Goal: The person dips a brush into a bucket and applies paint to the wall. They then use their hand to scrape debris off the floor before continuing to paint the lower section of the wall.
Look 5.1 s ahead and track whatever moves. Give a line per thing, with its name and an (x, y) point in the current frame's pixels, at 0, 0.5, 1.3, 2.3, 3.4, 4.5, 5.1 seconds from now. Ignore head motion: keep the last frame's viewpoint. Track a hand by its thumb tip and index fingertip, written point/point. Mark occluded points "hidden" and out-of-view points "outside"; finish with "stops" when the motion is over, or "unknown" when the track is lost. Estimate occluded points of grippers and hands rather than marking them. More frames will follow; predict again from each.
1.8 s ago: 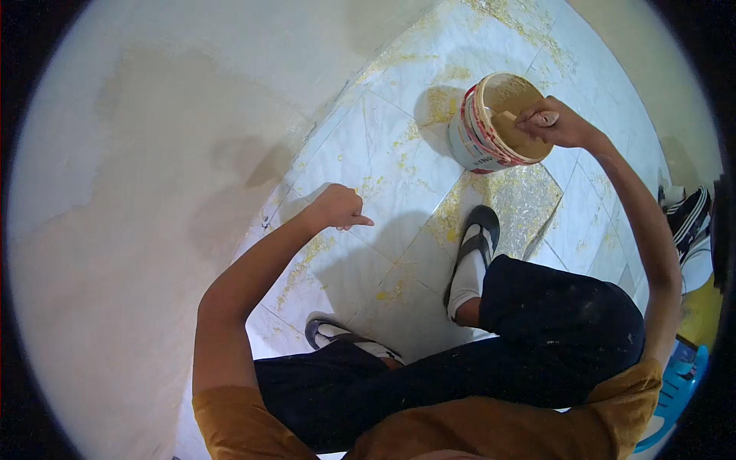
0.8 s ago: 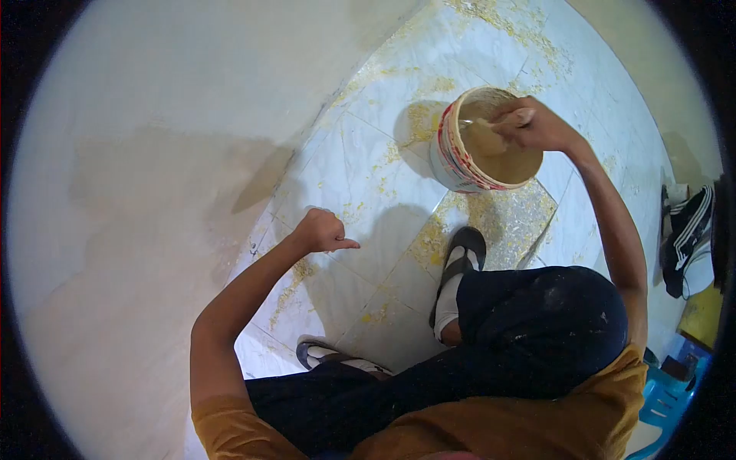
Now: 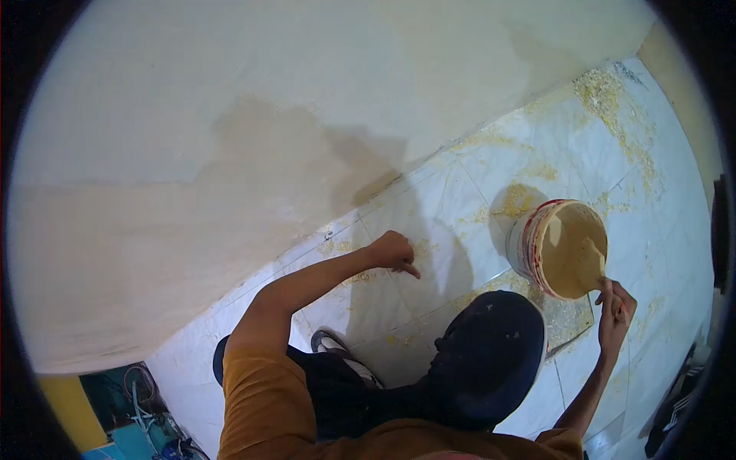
wide paintbrush coated in beige paint: (598, 276) (639, 280) (455, 201) (439, 192) (412, 151) (425, 158) (420, 177)
left hand: (419, 278)/(397, 268) (429, 274)/(422, 257) (386, 276)/(386, 240) (412, 233)/(397, 227) (406, 238)/(395, 229) (395, 293)/(393, 279) (452, 401)/(469, 355)
right hand: (612, 281)/(602, 282) (669, 361)/(646, 361) (473, 210)/(465, 194) (449, 196)/(443, 188) (434, 163)/(420, 147) (441, 166)/(433, 154) (427, 175)/(423, 169)

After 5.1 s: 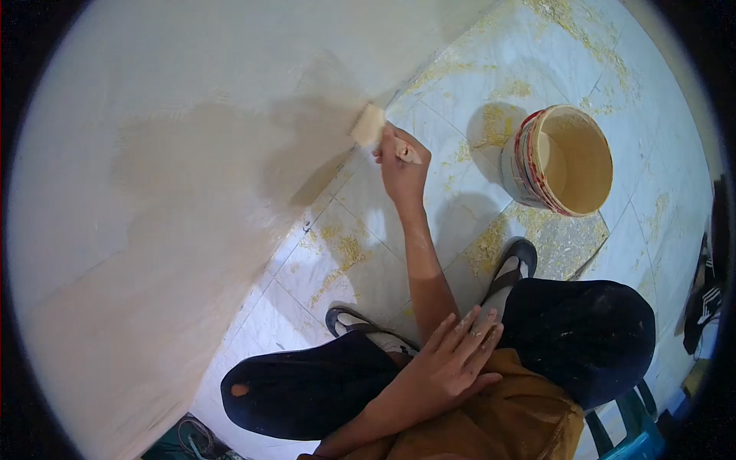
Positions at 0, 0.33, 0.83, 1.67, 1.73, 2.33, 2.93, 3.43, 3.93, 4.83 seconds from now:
wide paintbrush coated in beige paint: (381, 135) (370, 115) (399, 140) (408, 138) (408, 139) (375, 126) (377, 124) (349, 129) (375, 133) (372, 123)
left hand: (494, 376)/(499, 324) (489, 384)/(508, 364) (505, 368)/(516, 346) (509, 387)/(520, 333) (509, 389)/(519, 333) (507, 397)/(519, 340) (501, 390)/(510, 340) (502, 390)/(512, 344) (503, 369)/(510, 339) (498, 367)/(509, 338)
right hand: (389, 131)/(382, 125) (398, 119)/(378, 109) (406, 137)/(399, 130) (415, 135)/(411, 127) (414, 137)/(410, 128) (380, 121)/(367, 115) (394, 127)/(380, 116) (359, 127)/(346, 115) (390, 133)/(375, 128) (393, 126)/(373, 125)

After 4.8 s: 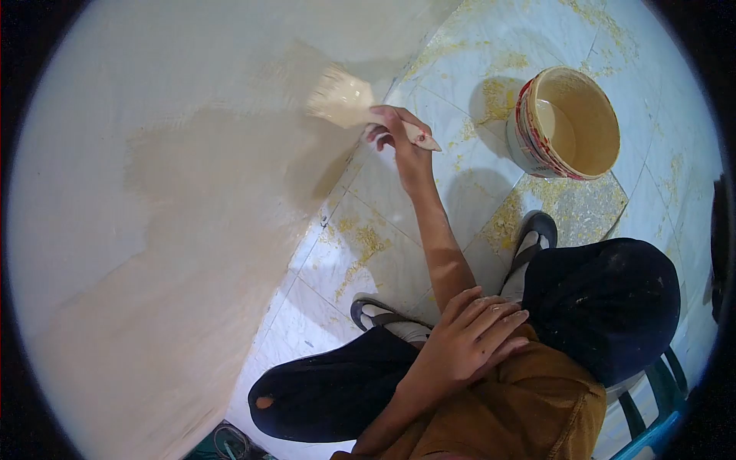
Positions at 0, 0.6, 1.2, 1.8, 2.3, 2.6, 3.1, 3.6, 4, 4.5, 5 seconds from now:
wide paintbrush coated in beige paint: (367, 109) (340, 142) (360, 136) (360, 131) (332, 115) (404, 139) outside (579, 104) (567, 113) (554, 117) (565, 118)
left hand: (520, 343)/(527, 310) (520, 351)/(527, 318) (518, 348)/(524, 315) (518, 353)/(526, 318) (517, 344)/(523, 309) (533, 356)/(543, 326) (513, 439)/(502, 416) (524, 386)/(519, 329) (534, 369)/(531, 322) (535, 369)/(524, 314) (538, 357)/(539, 311)
right hand: (387, 110)/(369, 112) (345, 141)/(336, 145) (381, 140)/(368, 147) (354, 127)/(358, 141) (356, 120)/(344, 141) (398, 120)/(405, 147) (430, 17)/(516, 6) (570, 110)/(579, 111) (567, 118)/(564, 114) (557, 128)/(553, 127) (564, 130)/(560, 123)

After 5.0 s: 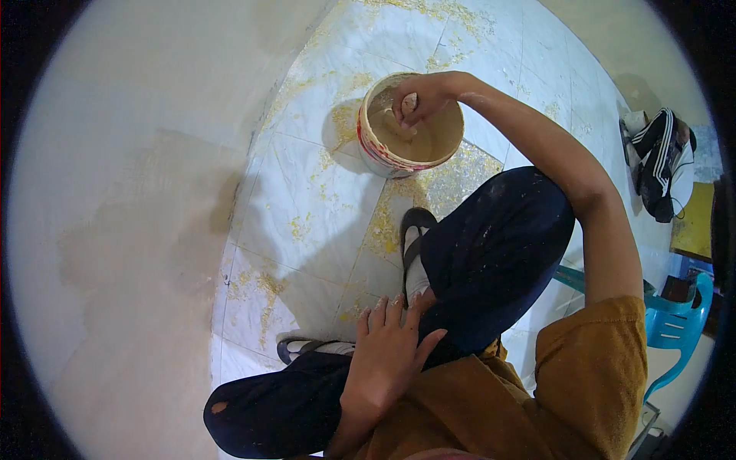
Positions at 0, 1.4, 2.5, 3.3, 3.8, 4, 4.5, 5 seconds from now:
wide paintbrush coated in beige paint: (406, 117) (432, 104) (462, 102) (204, 192) (123, 217) (189, 190) (124, 182) (220, 195)
left hand: (441, 331)/(423, 293) (237, 436)/(261, 402) (394, 295)/(391, 290) (367, 277)/(380, 268) (330, 279)/(336, 263) (303, 297)/(314, 291) (183, 355)/(207, 349) (280, 356)/(252, 321)
right hand: (407, 128)/(403, 123) (445, 106)/(438, 93) (482, 112)/(476, 122) (211, 194)/(224, 216) (136, 224)/(151, 239) (200, 188)/(202, 209) (116, 192)/(142, 211) (222, 194)/(227, 212)

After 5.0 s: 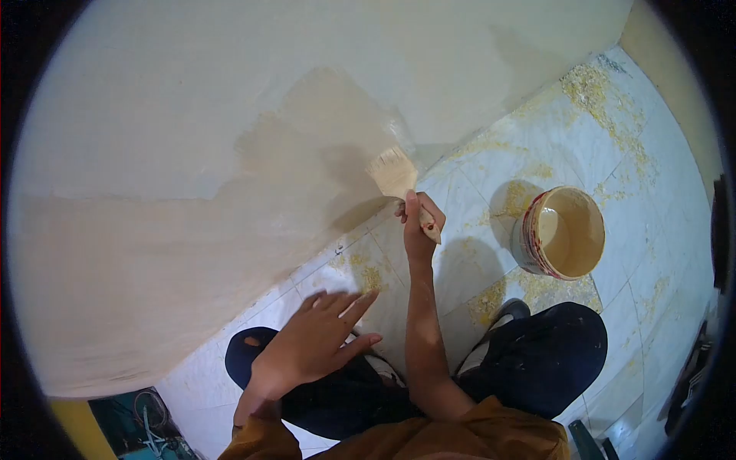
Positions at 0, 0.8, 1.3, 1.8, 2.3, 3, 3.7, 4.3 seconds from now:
wide paintbrush coated in beige paint: (405, 191) (392, 182) (321, 172) (397, 197) (403, 176) (448, 176) (444, 134) (447, 153)
left hand: (374, 340)/(367, 300) (348, 340)/(342, 298) (344, 344)/(339, 296) (347, 342)/(338, 293) (353, 340)/(348, 291) (348, 336)/(341, 291) (349, 325)/(342, 282) (353, 334)/(346, 288)
right hand: (409, 192)/(400, 207) (402, 190)/(391, 198) (312, 181)/(324, 195) (405, 208)/(397, 216) (396, 172)/(402, 190) (454, 172)/(443, 187) (463, 134)/(448, 155) (446, 146)/(443, 163)

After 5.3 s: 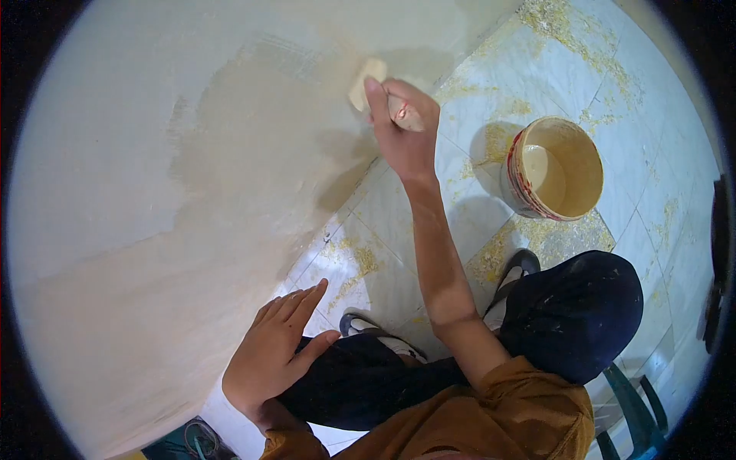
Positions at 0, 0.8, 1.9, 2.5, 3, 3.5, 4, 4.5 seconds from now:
wide paintbrush coated in beige paint: (381, 97) (409, 149) (412, 163) (438, 152) (448, 149) (436, 153) (492, 166) hidden
left hand: (336, 336)/(322, 283) (331, 347)/(314, 294) (319, 358)/(302, 317) (346, 323)/(347, 305) (424, 339)/(433, 300) (489, 373)/(492, 336) (451, 335)/(450, 314) unknown
right hand: (372, 86)/(385, 109) (409, 136)/(411, 154) (412, 155)/(409, 163) (448, 138)/(446, 156) (454, 133)/(448, 151) (433, 107)/(431, 125) (464, 83)/(466, 103) unknown

